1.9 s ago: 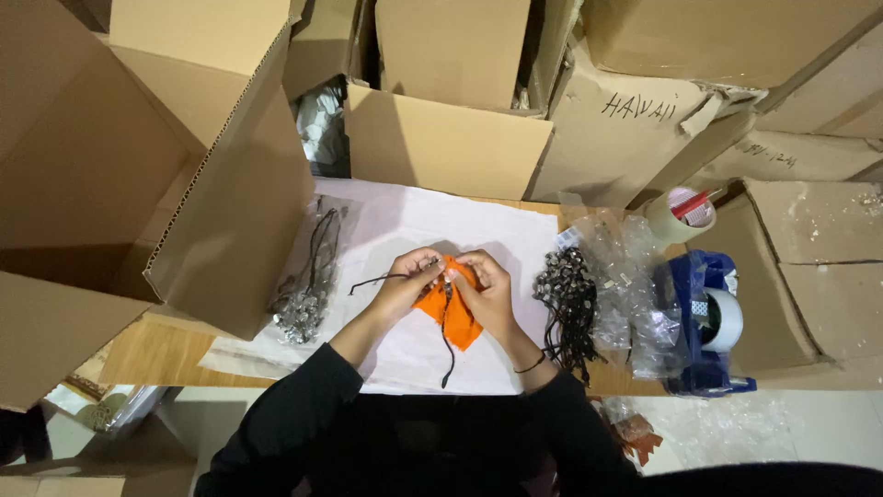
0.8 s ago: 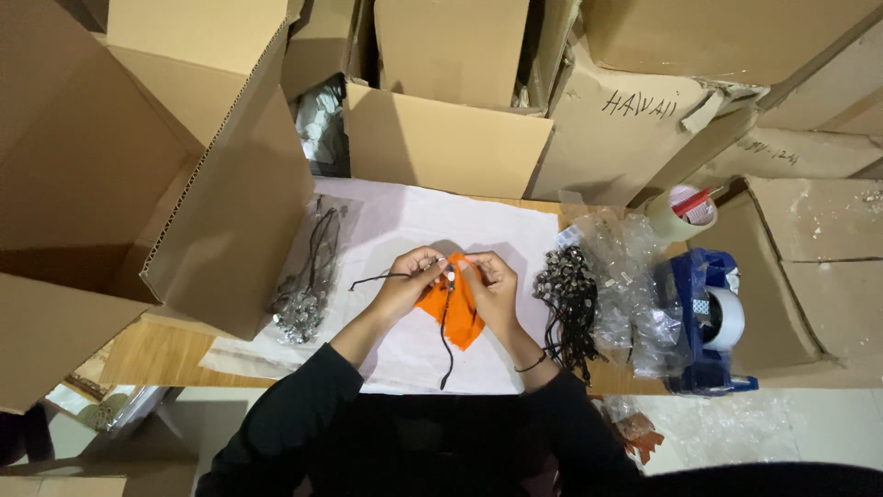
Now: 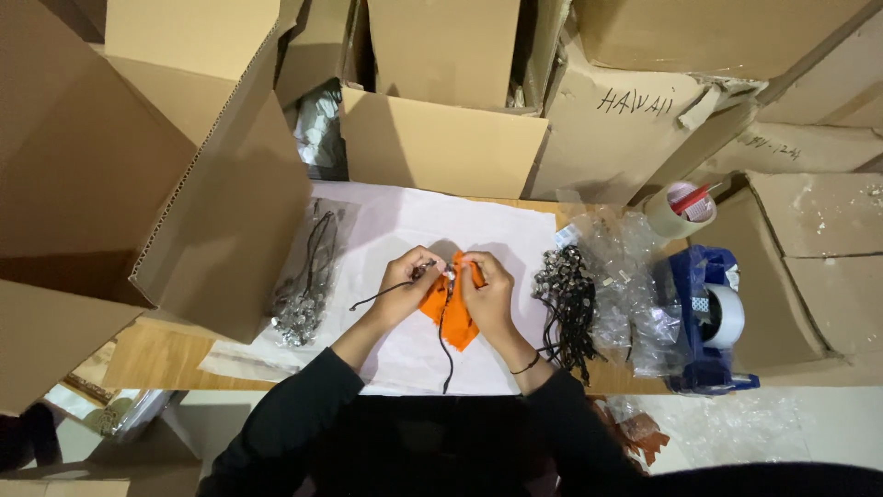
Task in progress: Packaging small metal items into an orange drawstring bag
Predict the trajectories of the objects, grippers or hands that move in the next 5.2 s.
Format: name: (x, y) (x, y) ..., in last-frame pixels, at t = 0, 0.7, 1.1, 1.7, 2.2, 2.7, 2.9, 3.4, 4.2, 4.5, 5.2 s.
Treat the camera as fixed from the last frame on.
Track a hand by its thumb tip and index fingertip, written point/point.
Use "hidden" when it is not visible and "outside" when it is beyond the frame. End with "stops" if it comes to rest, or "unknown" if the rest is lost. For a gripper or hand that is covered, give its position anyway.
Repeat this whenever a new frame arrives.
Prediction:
right hand: (467, 265)/(465, 260) (443, 270)/(443, 268) (459, 263)/(462, 259) (452, 268)/(451, 261) (452, 263)/(450, 252) (450, 273)/(454, 262) (454, 270)/(455, 262) (471, 258)/(467, 261) (460, 270)/(463, 270) (455, 266)/(465, 258) (462, 265)/(474, 272)

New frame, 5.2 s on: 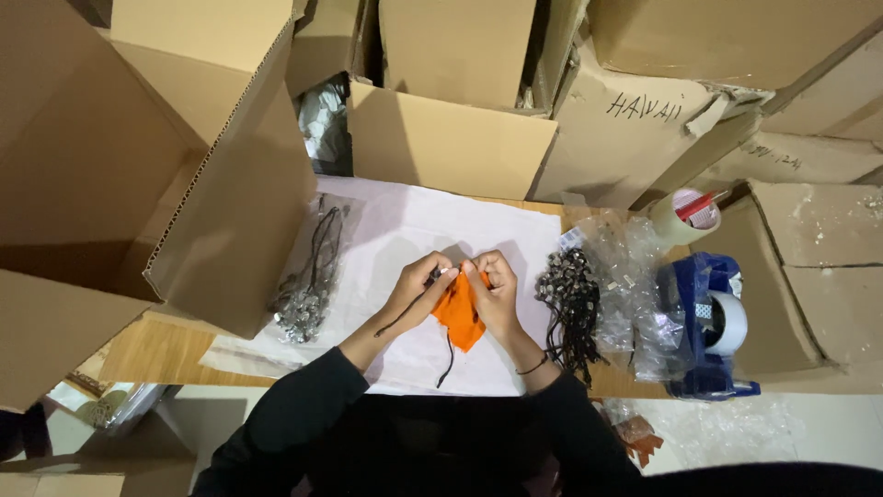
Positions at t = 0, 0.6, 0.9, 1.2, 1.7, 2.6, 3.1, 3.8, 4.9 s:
left hand: (456, 271)/(451, 275) (450, 265)/(446, 269) (445, 261)/(443, 269) (451, 265)/(449, 272) (447, 262)/(447, 269) (443, 257)/(444, 260) (456, 271)/(449, 262) stops
right hand: (470, 265)/(481, 272) (478, 257)/(488, 265) (469, 263)/(471, 261) (452, 276)/(459, 267) (451, 275)/(453, 274) (463, 263)/(471, 251) (451, 272)/(461, 257) (471, 264)/(469, 258) (463, 268)/(464, 261)

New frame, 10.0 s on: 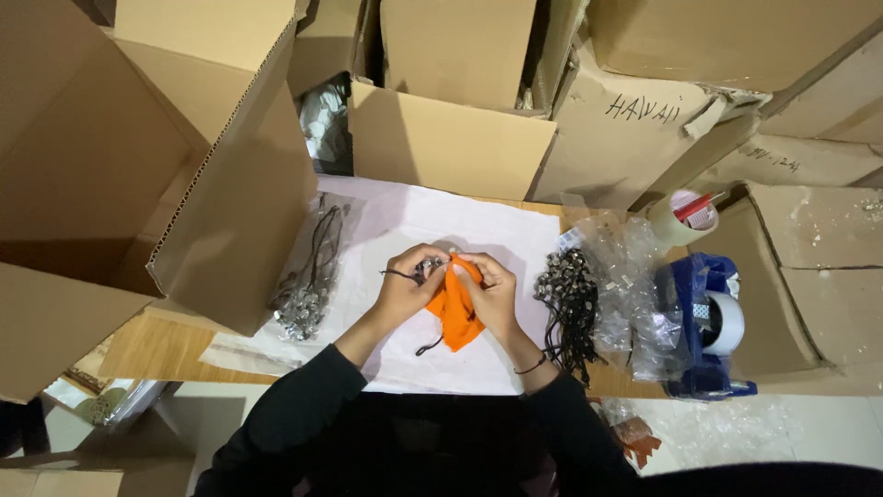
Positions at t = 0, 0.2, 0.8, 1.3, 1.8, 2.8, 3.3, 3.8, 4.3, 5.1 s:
left hand: (446, 267)/(449, 257) (448, 271)/(451, 262) (445, 268)/(451, 266) (448, 275)/(450, 271) stops
right hand: (455, 269)/(457, 255) (455, 271)/(458, 259) (454, 272)/(459, 262) (460, 272)/(462, 263) (465, 268)/(467, 260) (456, 271)/(455, 262) (458, 269)/(451, 263) (448, 273)/(444, 262) (452, 272)/(446, 264) (476, 274)/(488, 259)

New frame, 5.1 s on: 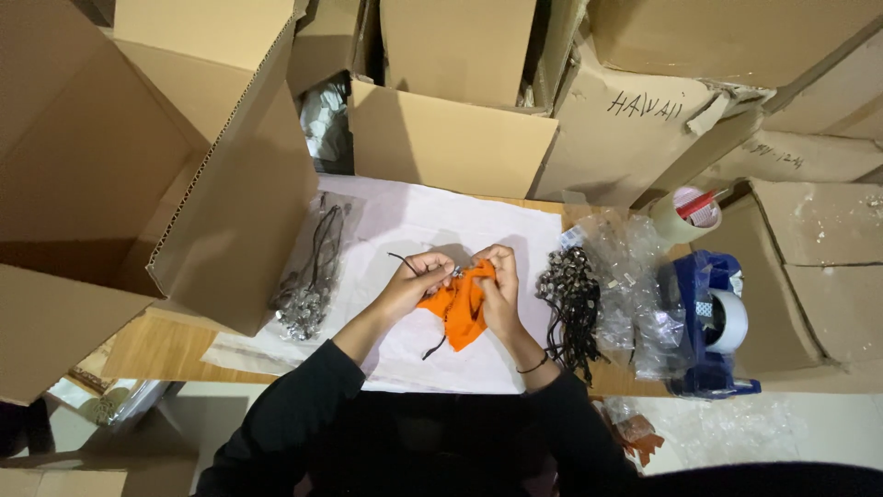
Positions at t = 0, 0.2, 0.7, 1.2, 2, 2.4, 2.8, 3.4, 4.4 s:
left hand: (451, 267)/(456, 272) (449, 265)/(454, 270) (450, 265)/(454, 269) (444, 257)/(449, 261) (439, 252)/(443, 258) (440, 253)/(444, 259) (440, 254)/(443, 257) (449, 259)/(455, 257) (447, 266)/(451, 262)
right hand: (478, 273)/(489, 257) (459, 277)/(470, 264) (456, 270)/(456, 264) (497, 256)/(481, 262) (490, 253)/(495, 260) (479, 258)/(485, 257) (466, 262)/(477, 259) (462, 254)/(455, 262) (458, 267)/(469, 269)

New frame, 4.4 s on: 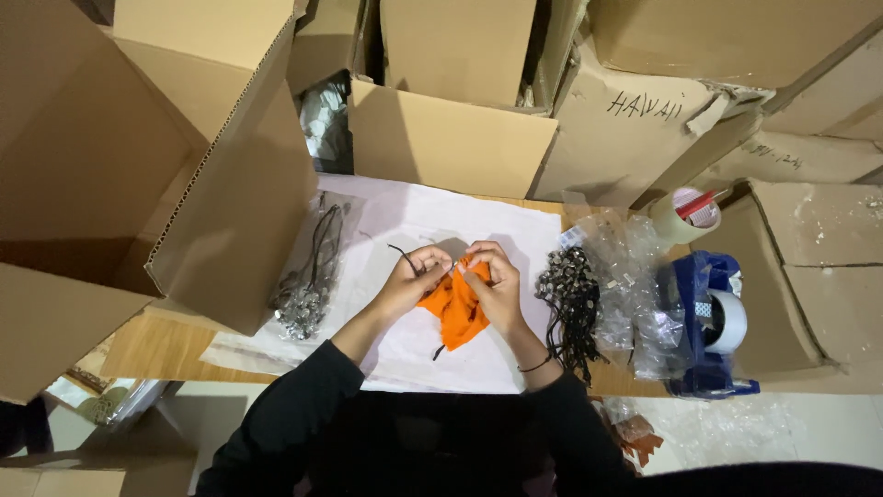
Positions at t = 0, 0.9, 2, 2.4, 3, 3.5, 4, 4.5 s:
right hand: (458, 267)/(469, 269) (461, 260)/(450, 270) (467, 264)/(463, 281) (459, 266)/(454, 271) (452, 273)/(456, 274) (468, 260)/(463, 260) (455, 266)/(450, 271) (457, 264)/(454, 278)

